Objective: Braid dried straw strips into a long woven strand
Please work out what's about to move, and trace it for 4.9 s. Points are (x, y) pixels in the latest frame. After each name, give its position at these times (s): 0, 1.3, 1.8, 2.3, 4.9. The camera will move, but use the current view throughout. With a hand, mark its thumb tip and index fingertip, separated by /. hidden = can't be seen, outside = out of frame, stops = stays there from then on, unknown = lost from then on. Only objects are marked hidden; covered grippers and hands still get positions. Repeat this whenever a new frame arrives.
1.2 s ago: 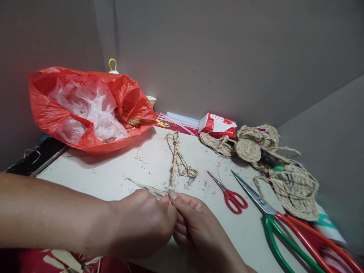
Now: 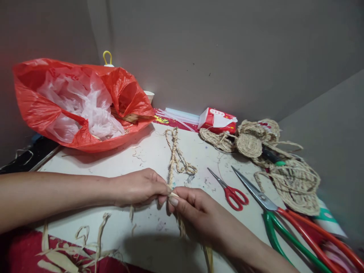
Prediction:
braided straw strand: (171, 170) (174, 170) (171, 165) (174, 166) (180, 167)
left hand: (172, 193)/(164, 206) (182, 198)/(170, 210) (180, 196)/(171, 212) (178, 194)/(169, 207) (113, 143)/(111, 150)
right hand: (169, 197)/(170, 214) (167, 219)/(161, 217) (171, 183)/(170, 202) (170, 186)/(193, 210) (169, 189)/(183, 212)

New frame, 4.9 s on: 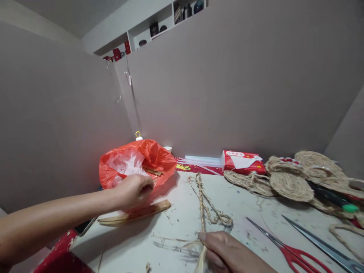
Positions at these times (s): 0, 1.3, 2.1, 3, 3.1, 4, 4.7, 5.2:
wide dried straw strip: (135, 214) (151, 238) (136, 213) (165, 212) (166, 213) (163, 270) (150, 257) (150, 257)
left hand: (149, 190)/(148, 196) (168, 203)/(162, 205) (166, 193)/(164, 191) (178, 202)/(171, 211) (178, 204)/(175, 211) (188, 241)/(185, 238) (182, 225)/(178, 225) (178, 212)/(171, 218)

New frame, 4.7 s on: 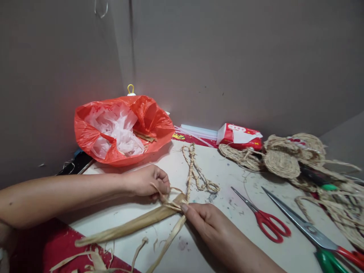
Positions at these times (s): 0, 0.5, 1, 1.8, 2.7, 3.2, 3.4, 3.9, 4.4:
wide dried straw strip: (135, 225) (136, 226) (134, 247) (134, 229) (152, 206) (124, 178) (119, 180) stops
thin dried straw strip: hidden hidden (161, 220) (149, 185) (139, 189) (135, 190) (138, 203) (149, 196) (87, 203)
left hand: (174, 195)/(169, 194) (173, 183)/(161, 186) (152, 228)/(158, 222) (154, 188)/(147, 191) (143, 211)/(141, 213) (137, 184)/(129, 195) (142, 202)/(135, 208) (150, 193)/(149, 199) (142, 181)/(140, 185)
right hand: (180, 204)/(195, 225) (180, 203)/(188, 231) (181, 204)/(189, 233) (182, 205)/(195, 236) (185, 203)/(192, 233) (185, 202)/(199, 230) (185, 203)/(192, 235) stops

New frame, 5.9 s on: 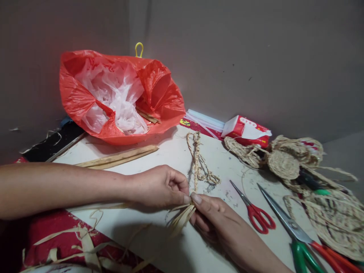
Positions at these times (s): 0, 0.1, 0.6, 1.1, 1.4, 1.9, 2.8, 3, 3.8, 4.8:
thin dried straw strip: (122, 206) (122, 207) (130, 210) (150, 222) (134, 206) (128, 193) (130, 207) hidden hidden hidden
left hand: (192, 203)/(185, 202) (192, 202)/(185, 203) (185, 202)/(184, 205) (187, 204)/(183, 204) (186, 201)/(183, 201) (185, 201)/(180, 207) (185, 194)/(183, 200) (183, 199)/(183, 207) (183, 209)/(187, 203) (192, 205)/(189, 217)
right hand: (191, 194)/(197, 225) (191, 195)/(200, 226) (190, 199)/(197, 225) (188, 203)/(195, 226) (186, 206)/(181, 217) (188, 204)/(171, 208) (186, 196)/(196, 223) (186, 197)/(189, 221) (191, 200)/(203, 226) (190, 200)/(189, 221)

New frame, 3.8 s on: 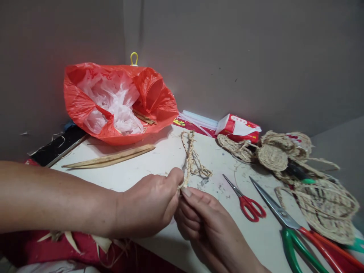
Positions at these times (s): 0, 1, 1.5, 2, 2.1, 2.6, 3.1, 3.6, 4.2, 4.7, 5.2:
left hand: (175, 197)/(178, 193) (183, 194)/(181, 205) (187, 197)/(177, 203) (180, 195)/(172, 204) (182, 195)/(177, 210) (183, 197)/(178, 210) (190, 191)/(178, 200) (184, 193)/(175, 203) (178, 200)/(172, 213) (180, 212)/(181, 215) (177, 194)/(172, 205)
right hand: (181, 189)/(192, 211) (180, 189)/(181, 209) (180, 195)/(181, 213) (182, 199)/(191, 220) (180, 195)/(183, 219) (172, 209)/(173, 224) (214, 197)/(202, 206) (180, 185)/(187, 208) (175, 188)/(177, 211) (174, 191)/(174, 210) (177, 191)/(177, 210)

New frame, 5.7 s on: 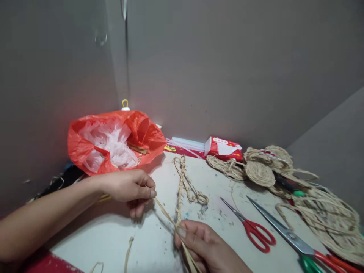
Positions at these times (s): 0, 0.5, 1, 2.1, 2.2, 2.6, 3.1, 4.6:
left hand: (162, 194)/(145, 203) (155, 161)/(141, 173) (177, 203)/(174, 207) (189, 234)/(174, 239) (188, 234)/(175, 241) (192, 232)/(177, 240) (192, 230)/(175, 235) (138, 153)/(136, 158)

